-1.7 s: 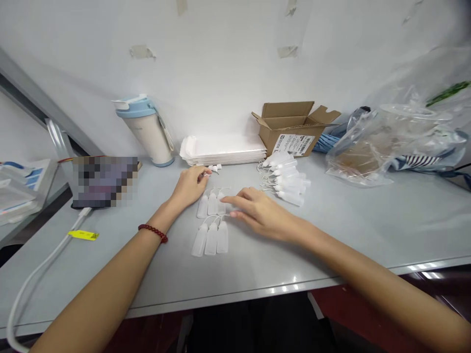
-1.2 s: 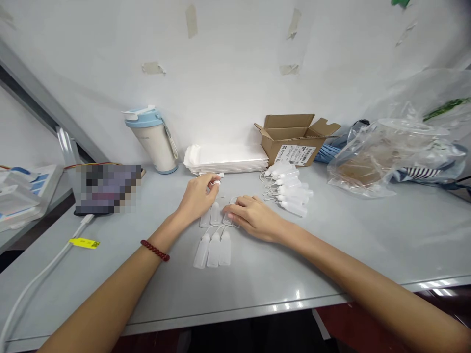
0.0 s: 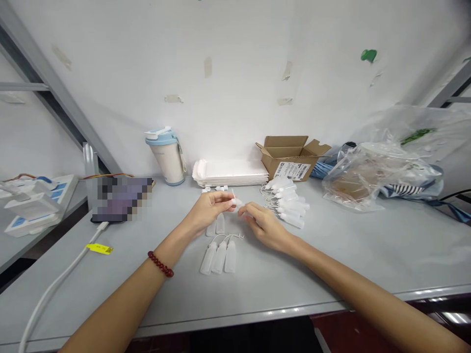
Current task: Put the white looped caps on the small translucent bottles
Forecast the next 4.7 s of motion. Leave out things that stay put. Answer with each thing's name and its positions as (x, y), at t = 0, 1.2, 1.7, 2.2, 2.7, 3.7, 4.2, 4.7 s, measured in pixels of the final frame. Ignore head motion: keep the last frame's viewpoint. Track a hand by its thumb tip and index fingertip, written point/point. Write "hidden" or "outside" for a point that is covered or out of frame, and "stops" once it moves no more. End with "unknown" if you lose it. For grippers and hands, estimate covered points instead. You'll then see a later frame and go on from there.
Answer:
small translucent bottle: (241, 207) (248, 206) (251, 206) (253, 207) (252, 208) (254, 207) (255, 201) (254, 206)
white looped cap: (234, 202) (238, 204) (241, 205) (242, 205) (243, 207) (246, 206) (247, 201) (246, 206)
left hand: (237, 202)/(238, 199) (240, 199)/(240, 213) (244, 203)/(243, 215) (244, 204)/(244, 217) (244, 203)/(243, 217) (248, 208)/(246, 219) (252, 201)/(248, 213) (247, 206)/(244, 213)
right hand: (249, 216)/(237, 218) (256, 199)/(255, 204) (259, 198)/(258, 204) (260, 198)/(260, 205) (256, 207)/(252, 209) (261, 199)/(267, 213) (262, 195)/(261, 205) (260, 202)/(260, 208)

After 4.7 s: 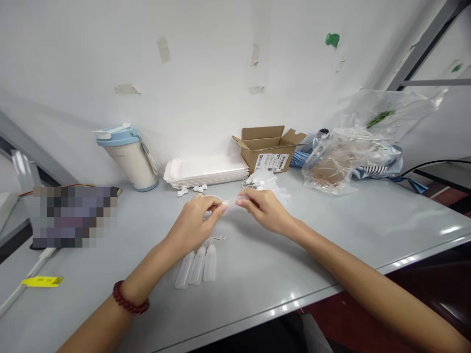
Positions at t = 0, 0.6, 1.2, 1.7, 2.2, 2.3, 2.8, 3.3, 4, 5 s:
small translucent bottle: (233, 202) (260, 176) (265, 177) (265, 178) hidden hidden hidden hidden hidden hidden
small translucent bottle: (210, 264) (210, 264) (210, 264) (210, 264) (210, 264) (210, 264) (220, 246) (229, 217) (229, 214) (231, 210)
white looped cap: (224, 203) (249, 178) (253, 176) hidden hidden hidden hidden hidden hidden hidden
white looped cap: hidden hidden (183, 200) (182, 200) (184, 200) (188, 198) (205, 201) (215, 207) (219, 206) (221, 210)
left hand: (224, 203)/(223, 212) (184, 196)/(190, 190) (184, 202)/(191, 200) (182, 201)/(186, 197) (186, 201)/(185, 199) (190, 200)/(186, 197) (209, 202)/(204, 200) (219, 207)/(212, 201) (222, 204)/(215, 200) (228, 210)/(226, 215)
right hand: (238, 197)/(239, 204) (262, 179)/(258, 176) (270, 179)/(265, 174) (268, 182)/(265, 177) (238, 217)/(231, 206) (221, 264)/(210, 249) (218, 267)/(216, 261) (229, 229)/(224, 228) (233, 216)/(228, 222) (238, 201)/(239, 208)

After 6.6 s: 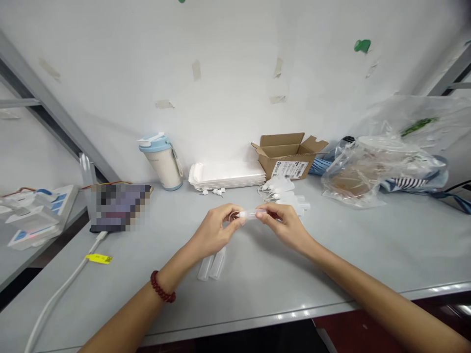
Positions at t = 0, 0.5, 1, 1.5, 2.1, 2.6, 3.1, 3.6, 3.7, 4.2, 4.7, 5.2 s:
small translucent bottle: (250, 214) (251, 214) (281, 183) (281, 185) hidden hidden hidden hidden hidden hidden hidden hidden
small translucent bottle: (218, 265) (218, 265) (218, 265) (218, 265) (216, 265) (239, 230) (244, 224) (243, 217) (245, 217) (245, 216) (246, 212) (247, 212)
white looped cap: (242, 214) (242, 215) (269, 182) (269, 184) hidden hidden hidden hidden hidden hidden hidden hidden
left hand: (245, 217)/(245, 221) (244, 215)/(243, 226) (245, 222)/(250, 225) (237, 216)/(245, 221) (223, 203)/(230, 202) (229, 207)/(234, 206) (238, 212)/(239, 208) (240, 211)/(242, 209) (241, 211)/(242, 209) (242, 214)/(247, 211) (199, 197)/(205, 190) (206, 196)/(211, 194)
right hand: (256, 211)/(254, 218) (257, 209)/(255, 218) (287, 182)/(283, 180) (293, 189)/(287, 187) (218, 299)/(210, 270) (239, 248)/(235, 242) (245, 232)/(239, 232) (248, 224)/(241, 204) (247, 224)/(240, 206) (249, 219)/(242, 208) (251, 217)/(243, 206) (252, 217)/(243, 205)

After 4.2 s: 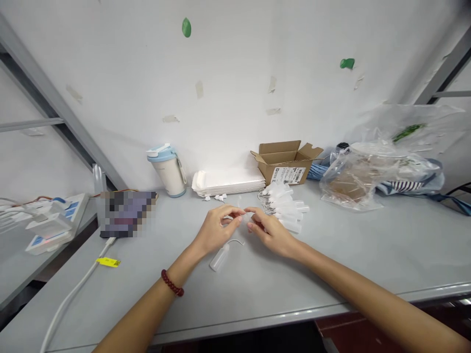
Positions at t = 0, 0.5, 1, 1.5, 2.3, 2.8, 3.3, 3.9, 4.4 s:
white looped cap: hidden (205, 199) (208, 203) (233, 214) (233, 220) (236, 217) (238, 217) stops
left hand: (242, 219)/(247, 216) (202, 204)/(207, 196) (209, 203)/(213, 200) (236, 212)/(238, 216) (236, 216)/(234, 224) (239, 217)/(238, 222) (240, 216)/(240, 219) (243, 218)/(242, 226) (244, 218)/(244, 224)
right hand: (249, 224)/(242, 213) (251, 221)/(243, 211) (252, 221)/(243, 211) (250, 222)/(241, 213) (252, 221)/(243, 217) (252, 222)/(245, 218) (249, 223)/(246, 219) (250, 218)/(247, 222) (252, 213)/(254, 224)

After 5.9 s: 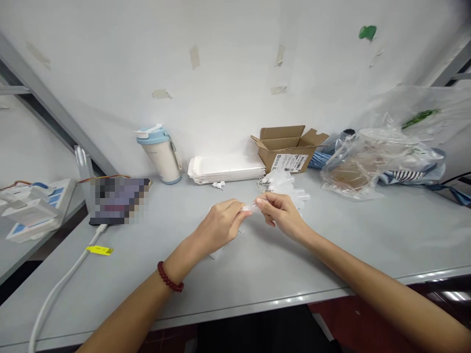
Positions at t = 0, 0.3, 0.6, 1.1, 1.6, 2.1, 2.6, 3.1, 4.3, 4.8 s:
small translucent bottle: (252, 209) (258, 195) (284, 175) (281, 177) hidden hidden hidden hidden hidden hidden
small translucent bottle: (216, 254) (216, 254) (216, 254) (216, 254) (216, 254) (218, 247) (236, 219) (240, 210) (245, 203) (249, 201)
white looped cap: (244, 209) (248, 198) (271, 176) (269, 178) hidden hidden hidden hidden hidden hidden
white looped cap: hidden hidden (219, 186) (219, 191) (211, 191) (212, 184) (224, 190) (234, 200) (236, 200) (239, 199)
left hand: (249, 211)/(244, 223) (239, 202)/(241, 207) (215, 186)/(224, 184) (216, 192)/(225, 189) (211, 193)/(216, 190) (216, 181)/(216, 184) (229, 188)/(227, 192) (238, 201)/(238, 199) (240, 201)/(237, 200) (243, 203)/(235, 200)
right hand: (257, 198)/(263, 211) (266, 188)/(266, 192) (292, 172)/(290, 169) (289, 179)/(286, 175) (273, 188)/(270, 182) (223, 267)/(214, 248) (233, 241)/(233, 236) (246, 225)/(241, 225) (252, 202)/(250, 200) (254, 195)/(254, 213)

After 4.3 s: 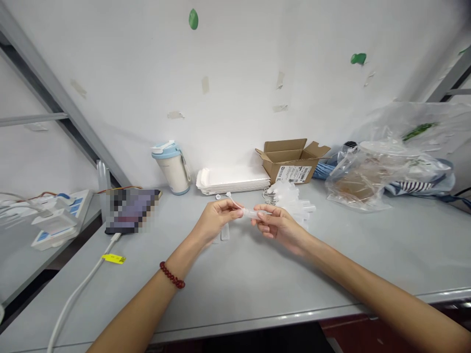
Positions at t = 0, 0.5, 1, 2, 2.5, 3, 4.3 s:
left hand: (246, 212)/(243, 211) (249, 214)/(241, 210) (249, 213)/(247, 216) (251, 216)/(248, 220) (249, 218)/(248, 220) (248, 211)/(244, 231) (249, 218)/(249, 221)
right hand: (258, 213)/(255, 211) (259, 206)/(259, 224) (259, 206)/(259, 225) (261, 205)/(259, 224) (258, 206)/(258, 228) (254, 216)/(250, 218) (260, 207)/(268, 222)

